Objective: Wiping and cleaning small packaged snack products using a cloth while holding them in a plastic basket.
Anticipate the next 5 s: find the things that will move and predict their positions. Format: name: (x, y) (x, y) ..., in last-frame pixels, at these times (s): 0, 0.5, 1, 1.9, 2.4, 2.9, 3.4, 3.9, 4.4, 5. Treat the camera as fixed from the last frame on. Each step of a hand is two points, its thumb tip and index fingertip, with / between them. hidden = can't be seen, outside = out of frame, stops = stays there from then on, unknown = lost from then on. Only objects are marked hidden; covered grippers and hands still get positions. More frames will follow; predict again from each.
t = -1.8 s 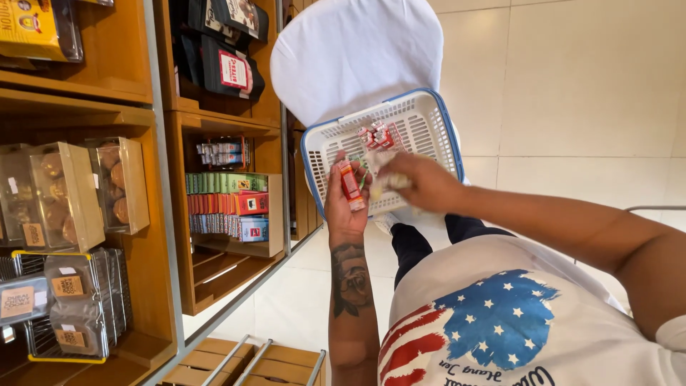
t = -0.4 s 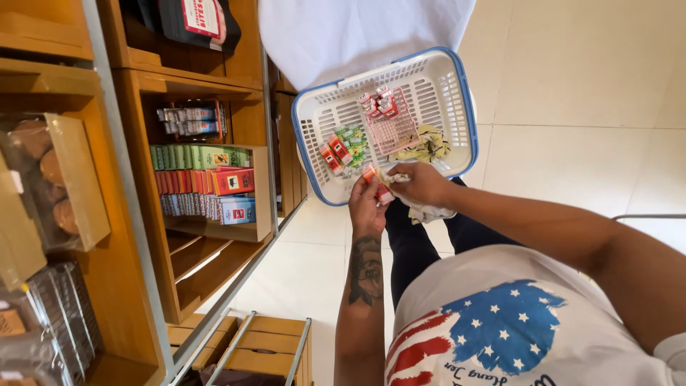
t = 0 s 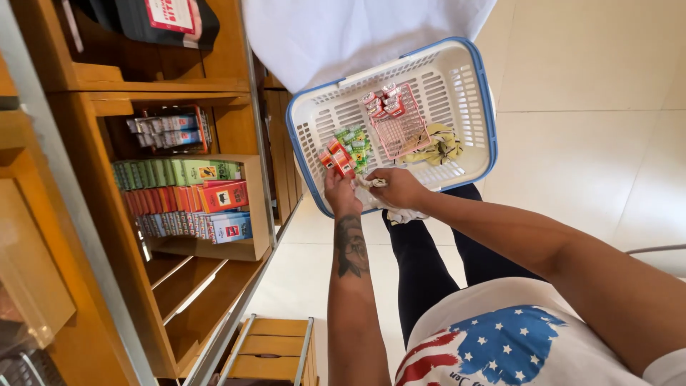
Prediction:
white cloth: (384, 196) (405, 171) (426, 154) (411, 184) (383, 172) (385, 189) (373, 205) (368, 200) (378, 205) (381, 197)
small red snack packet: hidden hidden (375, 104) (374, 168) (394, 214) (372, 220) (355, 211) (336, 188) (341, 176) (329, 174)
left hand: (349, 171)/(329, 165) (377, 150)/(366, 137) (384, 132)/(373, 119) (342, 147)/(338, 139) (343, 163)/(368, 148) (335, 172)/(344, 152) (324, 182)/(348, 157) (322, 177)/(340, 166) (351, 181)/(340, 176) (353, 181)/(331, 178)
right hand: (369, 190)/(367, 180) (395, 172)/(394, 160) (416, 155)/(415, 144) (426, 200)/(410, 189) (380, 177)/(366, 160) (385, 195)/(371, 180) (381, 232)/(368, 217) (373, 220)/(360, 200) (367, 200)/(362, 186) (373, 195)/(370, 183)

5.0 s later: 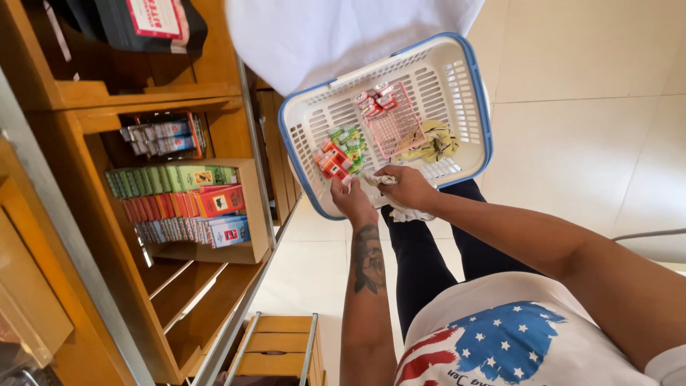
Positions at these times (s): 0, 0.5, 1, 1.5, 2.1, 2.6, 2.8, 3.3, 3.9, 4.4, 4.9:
white cloth: (386, 191) (415, 155) (438, 160) (371, 173) (388, 209) (373, 175) (360, 200) (389, 194) (359, 207) (391, 176) (415, 149)
small red snack packet: hidden (365, 110) (382, 125) (370, 156) (351, 205) (373, 212) (342, 193) (374, 215) (326, 179) (325, 170) (325, 170)
left hand: (356, 176)/(334, 174) (365, 130)/(347, 120) (362, 133)/(353, 131) (341, 156)/(349, 141) (333, 171)/(330, 156) (336, 180)/(354, 158) (319, 181)/(341, 158) (354, 182)/(363, 171) (333, 183)/(323, 176) (365, 160)/(349, 152) (363, 134)/(352, 121)
right hand: (378, 189)/(374, 177) (403, 155)/(403, 144) (414, 144)/(416, 131) (379, 202)/(362, 184) (398, 224)/(383, 210) (365, 182)/(355, 165) (370, 230)/(354, 208) (374, 184)/(370, 166) (347, 205)/(339, 193) (383, 177)/(375, 162) (405, 153)/(401, 137)

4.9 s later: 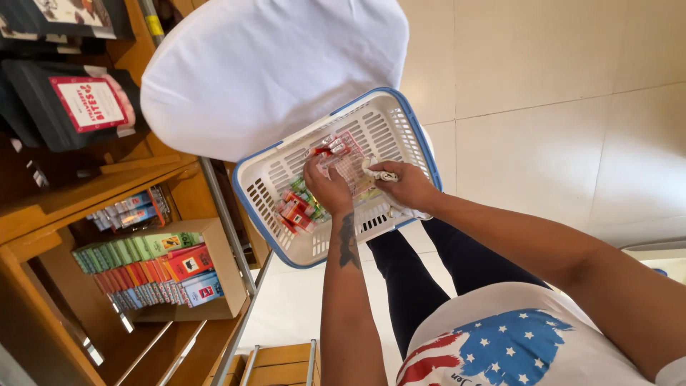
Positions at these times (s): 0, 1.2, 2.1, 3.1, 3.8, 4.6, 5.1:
white cloth: (384, 180) (327, 223) (340, 238) (351, 238) (378, 183) (343, 226) (337, 231)
small red snack packet: (323, 154) (329, 244) (321, 233) (306, 215) (297, 220) stops
small red snack packet: hidden hidden hidden hidden (321, 162) (317, 214) (338, 255)
left hand: (333, 167)/(320, 157) (288, 213)/(308, 189) (310, 218)/(323, 203) (323, 220)/(301, 224) (324, 159)/(313, 155) (308, 205)/(303, 192) (307, 214)/(317, 202)
right hand: (374, 185)/(368, 170) (335, 237)/(313, 225) (349, 257)/(336, 239) (342, 236)/(334, 226) (365, 186)/(362, 173) (363, 244)/(342, 233) (347, 248)/(329, 234)

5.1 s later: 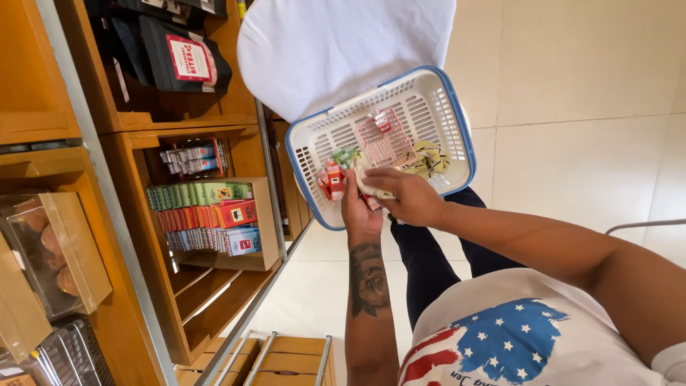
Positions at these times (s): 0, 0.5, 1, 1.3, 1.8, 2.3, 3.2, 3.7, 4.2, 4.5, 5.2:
white cloth: (371, 182) (376, 182) (372, 197) (390, 204) (365, 214) (396, 205) (431, 166) (399, 179) (383, 167) (391, 206) (383, 191)
small red snack packet: (370, 199) (360, 192) (357, 182) (368, 205) (333, 185) (324, 184) (324, 184) hidden hidden hidden hidden
small red snack packet: hidden hidden hidden hidden hidden hidden (368, 150) (373, 164) (382, 191) (361, 191) (385, 210)
left hand: (344, 174)/(353, 166) (343, 178)/(345, 168) (345, 179)/(362, 174) (369, 194)/(363, 184) (343, 198)/(332, 201) (368, 177)/(358, 172) (373, 147)/(364, 149) (373, 169)/(356, 157) (360, 177)/(371, 163) (345, 182)/(349, 171) (367, 193)/(380, 184)
right hand: (377, 200)/(363, 184) (373, 192)/(364, 175) (378, 216)/(364, 201) (377, 197)/(373, 186) (350, 209)/(345, 197) (375, 191)/(378, 180) (411, 152)/(412, 141) (413, 195)/(397, 189) (387, 176)/(372, 162) (397, 219)/(385, 208) (383, 197)/(371, 183)

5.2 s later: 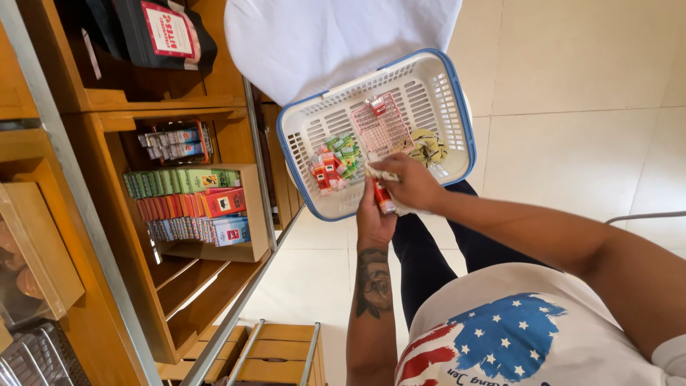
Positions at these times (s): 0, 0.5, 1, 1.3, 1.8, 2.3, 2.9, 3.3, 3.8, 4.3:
white cloth: (383, 176) (373, 202) (362, 203) (394, 179) (423, 147) (437, 152) (386, 161) (379, 166) (382, 179) (379, 185)
small red snack packet: (383, 196) (343, 172) (327, 173) (327, 173) hidden hidden hidden hidden hidden hidden
small red snack packet: hidden hidden hidden hidden (368, 113) (362, 115) (355, 151) (383, 196) (361, 201) (380, 208)
left hand: (364, 178)/(378, 169) (347, 184)/(343, 180) (336, 192)/(343, 190) (370, 159)/(361, 156) (383, 120)/(359, 120) (373, 114)/(361, 123) (349, 156)/(348, 148) (348, 169)/(369, 153) (329, 180)/(344, 167) (352, 186)/(371, 171)
right hand: (382, 183)/(370, 167) (358, 198)/(349, 177) (352, 203)/(346, 192) (381, 170)/(380, 159) (405, 143)/(406, 132) (418, 143)/(419, 132) (399, 187)/(380, 166) (388, 188)/(369, 167) (382, 194)/(365, 170) (385, 202)/(368, 178)

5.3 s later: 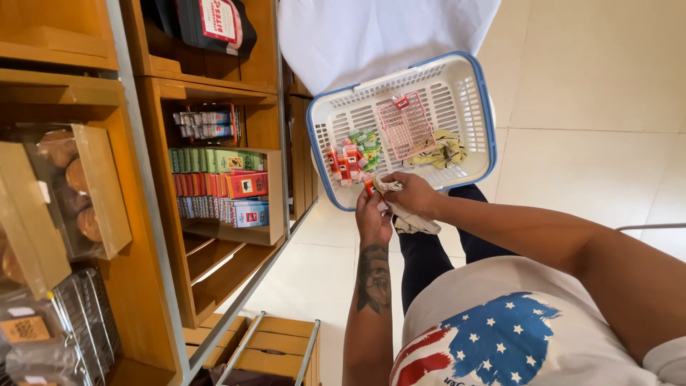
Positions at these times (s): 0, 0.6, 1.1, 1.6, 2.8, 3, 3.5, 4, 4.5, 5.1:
white cloth: (401, 209) (374, 198) (428, 187) (455, 170) (404, 158) (396, 148) (389, 141) (387, 176) (377, 160) (395, 211)
small red snack packet: (370, 188) (352, 167) (347, 167) hidden hidden hidden hidden hidden hidden hidden
small red snack packet: (401, 103) (401, 103) (401, 103) (390, 110) (405, 182) (401, 176) (393, 175) (370, 156) (388, 183) (362, 180)
left hand: (375, 190)/(367, 183) (358, 194)/(354, 190) (392, 148)/(379, 137) (394, 123)/(379, 109) (380, 158)/(392, 150) (374, 156)/(387, 146) (372, 149)/(370, 138) (356, 156)/(361, 146) (381, 168)/(371, 157) (366, 191)/(354, 182)
right hand: (381, 198)/(381, 183) (359, 193)/(353, 181) (409, 173)/(411, 162) (432, 156)/(436, 149) (409, 176)/(399, 163) (405, 170)/(393, 154) (391, 157)/(383, 135) (402, 205)/(382, 189) (384, 168)/(368, 153) (371, 202)/(370, 188)

